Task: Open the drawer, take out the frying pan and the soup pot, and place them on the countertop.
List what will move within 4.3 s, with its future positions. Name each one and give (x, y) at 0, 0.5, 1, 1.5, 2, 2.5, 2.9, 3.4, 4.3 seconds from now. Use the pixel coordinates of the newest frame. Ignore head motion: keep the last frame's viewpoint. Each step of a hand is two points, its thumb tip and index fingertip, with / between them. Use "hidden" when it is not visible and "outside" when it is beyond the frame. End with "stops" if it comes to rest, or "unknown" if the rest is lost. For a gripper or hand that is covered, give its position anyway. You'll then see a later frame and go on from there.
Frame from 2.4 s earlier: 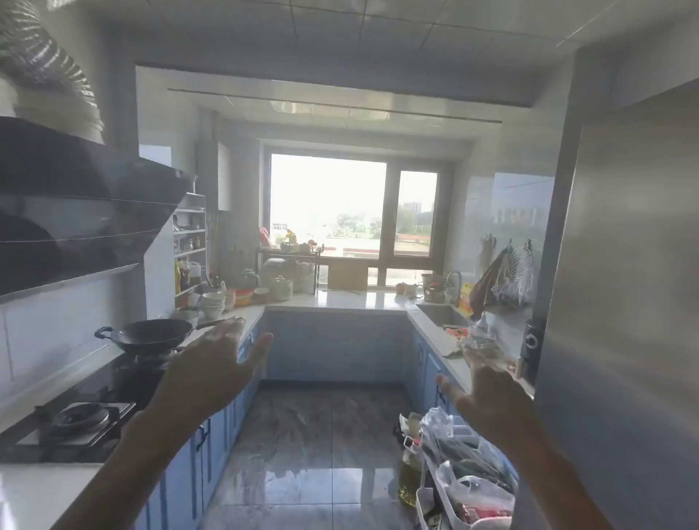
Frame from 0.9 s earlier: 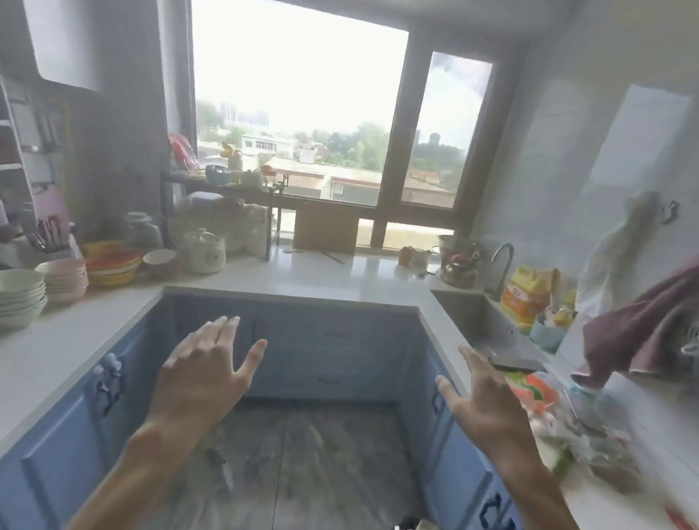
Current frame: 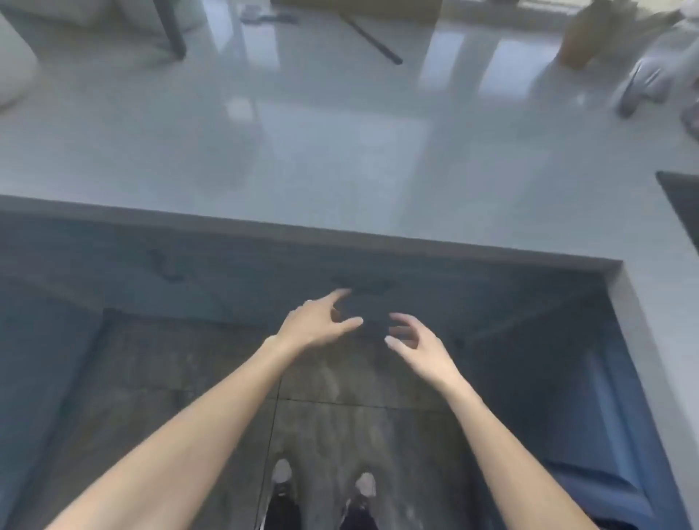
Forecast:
blue drawer with wire rack: (366, 286) (363, 289) (361, 298) (355, 373) (350, 454) (349, 476) (341, 473) stops
left hand: (365, 318)/(355, 289) (350, 296)/(353, 290) (346, 320)/(349, 306) (340, 395)/(346, 387) (331, 475)/(341, 464) (326, 509)/(340, 489) outside (321, 418)/(334, 384) (269, 399)/(306, 378)
right hand: (385, 338)/(386, 319) (372, 300)/(368, 293) (373, 316)/(369, 306) (368, 393)/(365, 390) (368, 476)/(360, 471) (367, 497)/(361, 489) outside (478, 417)/(466, 409) (509, 389)/(505, 365)

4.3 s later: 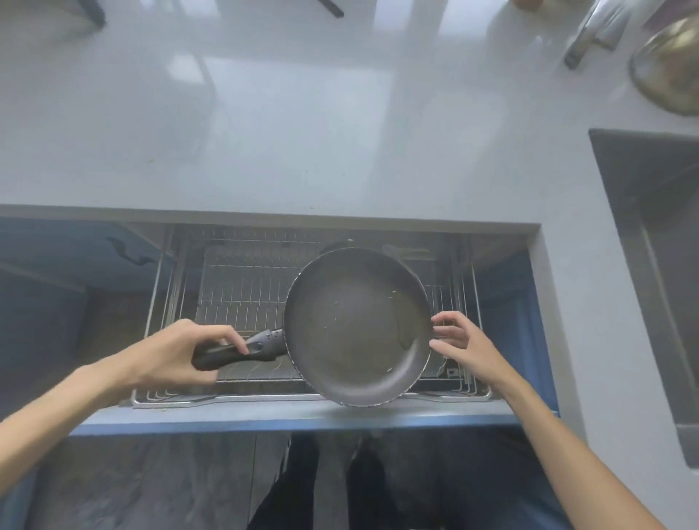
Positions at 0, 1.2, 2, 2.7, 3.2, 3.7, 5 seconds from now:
black frying pan: (358, 327) (220, 121) (218, 127) stops
steel two-handled soup pot: hidden (339, 290) (368, 306) (368, 319) (378, 315) (433, 153) (429, 171)
left hand: (212, 375)/(245, 355) (68, 139)/(84, 118) (326, 255)/(330, 250) (304, 293)/(308, 283) (250, 272)/(264, 246) (337, 126)/(346, 108) outside
right hand: (431, 346)/(429, 326) (279, 133)/(274, 118) (413, 361)/(415, 353) (447, 343)/(448, 342) (515, 327)/(508, 321) (534, 167)/(528, 158) outside

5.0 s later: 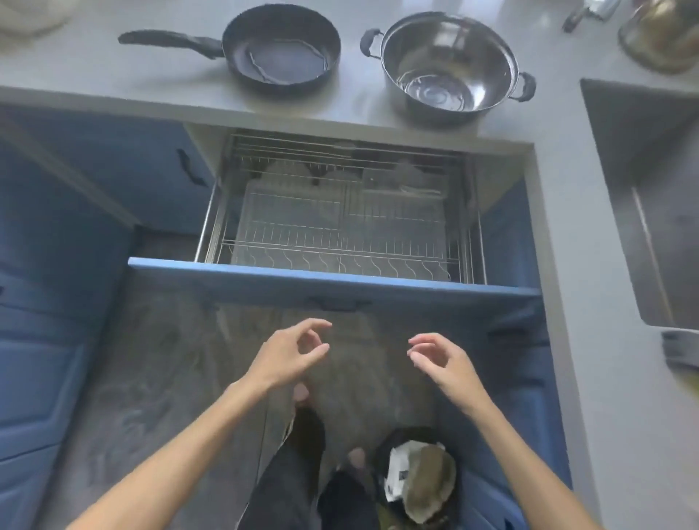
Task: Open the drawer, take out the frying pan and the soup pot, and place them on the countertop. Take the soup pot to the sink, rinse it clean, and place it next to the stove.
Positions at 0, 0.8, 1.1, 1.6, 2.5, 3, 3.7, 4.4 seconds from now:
blue drawer with wire rack: (339, 295) (340, 287) (344, 241) (345, 187) hidden hidden hidden hidden
steel two-handled soup pot: (449, 66) (449, 66) (449, 66) (449, 66) (449, 66) outside outside (641, 195)
left hand: (328, 349)/(333, 330) (332, 300)/(332, 298) (337, 254)/(336, 254) (339, 196)/(338, 197) (360, 38)/(370, 13) (400, 13)/(408, 6) (684, 58)/(695, 55) (607, 160)/(608, 161)
right hand: (410, 358)/(408, 350) (360, 300)/(347, 298) (355, 260)/(351, 254) (354, 199)/(355, 195) (539, 82)/(542, 61) (548, 72)/(549, 63) outside (634, 262)/(647, 254)

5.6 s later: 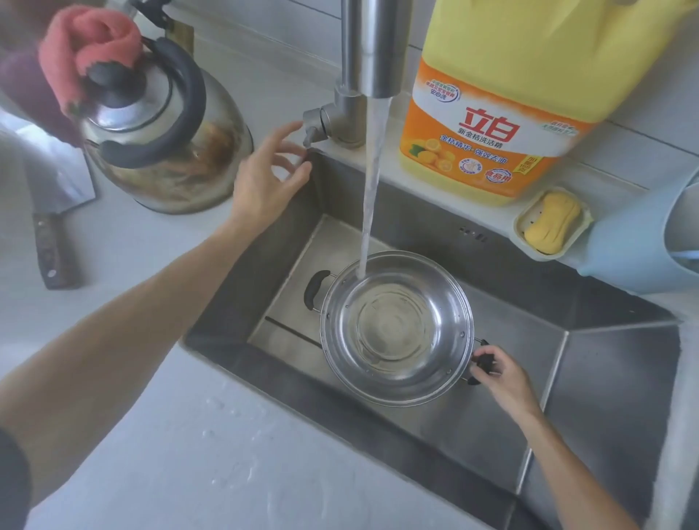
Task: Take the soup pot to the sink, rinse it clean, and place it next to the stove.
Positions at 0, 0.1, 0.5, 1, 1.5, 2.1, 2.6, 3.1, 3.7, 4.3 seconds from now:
steel two-handled soup pot: (396, 328) (397, 328) (396, 327) (406, 338) (403, 321) (391, 317) (393, 295) (399, 315) (382, 306) (410, 314)
left hand: (307, 164)/(310, 136) (296, 215)/(306, 202) (316, 294)/(329, 289) (302, 295)/(306, 278) (272, 309)/(270, 289) (252, 298)/(259, 274) (244, 276)/(251, 249) (254, 298)/(267, 277) (228, 270)/(243, 236) (277, 317)/(285, 293)
right hand: (469, 371)/(472, 361) (469, 370)/(471, 361) (471, 371)/(474, 362) (506, 372)/(500, 355) (535, 347)/(533, 333) (534, 330)/(526, 313) (535, 323)/(529, 303) (544, 321)/(534, 297) (515, 332)/(509, 313) (558, 302)/(546, 281)

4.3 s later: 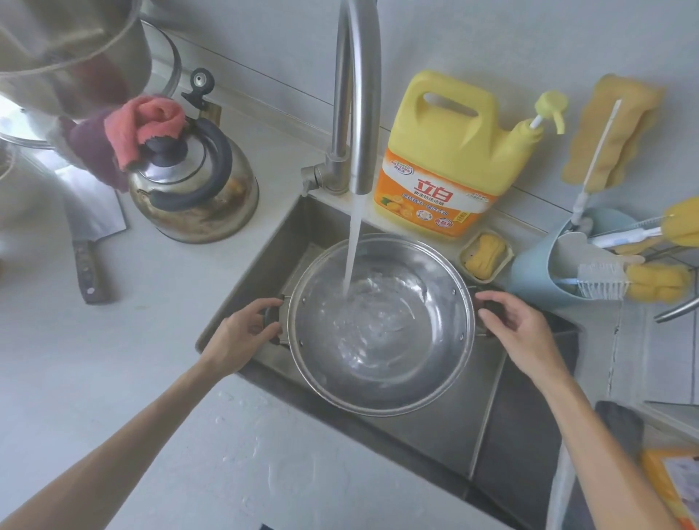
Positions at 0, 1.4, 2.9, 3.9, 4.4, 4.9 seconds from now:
steel two-handled soup pot: (381, 325) (370, 271) (357, 291) (363, 293) (367, 301) (367, 289)
left hand: (280, 326)/(287, 307) (267, 274)/(263, 262) (259, 280)/(264, 270) (269, 280)/(263, 267) (272, 281)/(273, 269) (269, 278)/(264, 266)
right hand: (481, 313)/(474, 298) (460, 321)/(461, 304) (459, 312)/(454, 301) (465, 310)/(466, 280) (465, 320)/(459, 312) (468, 312)/(471, 290)

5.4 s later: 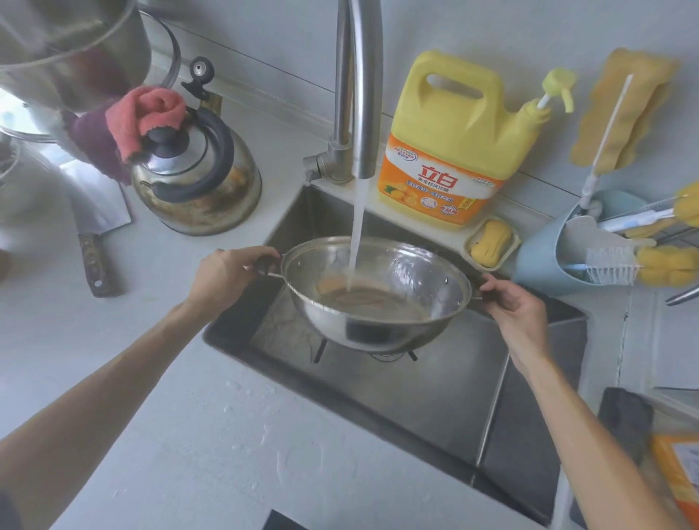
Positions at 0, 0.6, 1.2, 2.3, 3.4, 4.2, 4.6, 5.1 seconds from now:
steel two-handled soup pot: (376, 293) (383, 296) (377, 293) (371, 303) (369, 338) (369, 333) stops
left hand: (256, 267)/(276, 256) (283, 280)/(290, 273) (273, 286)/(282, 272) (262, 262)/(277, 246) (300, 311)/(303, 304) (302, 177)/(303, 167) (321, 197)/(322, 178) (301, 315)/(310, 313)
right hand: (474, 301)/(475, 291) (490, 298)/(487, 288) (477, 316)/(483, 295) (461, 329)/(466, 311) (430, 366)/(434, 351) (428, 360)/(434, 345) stops

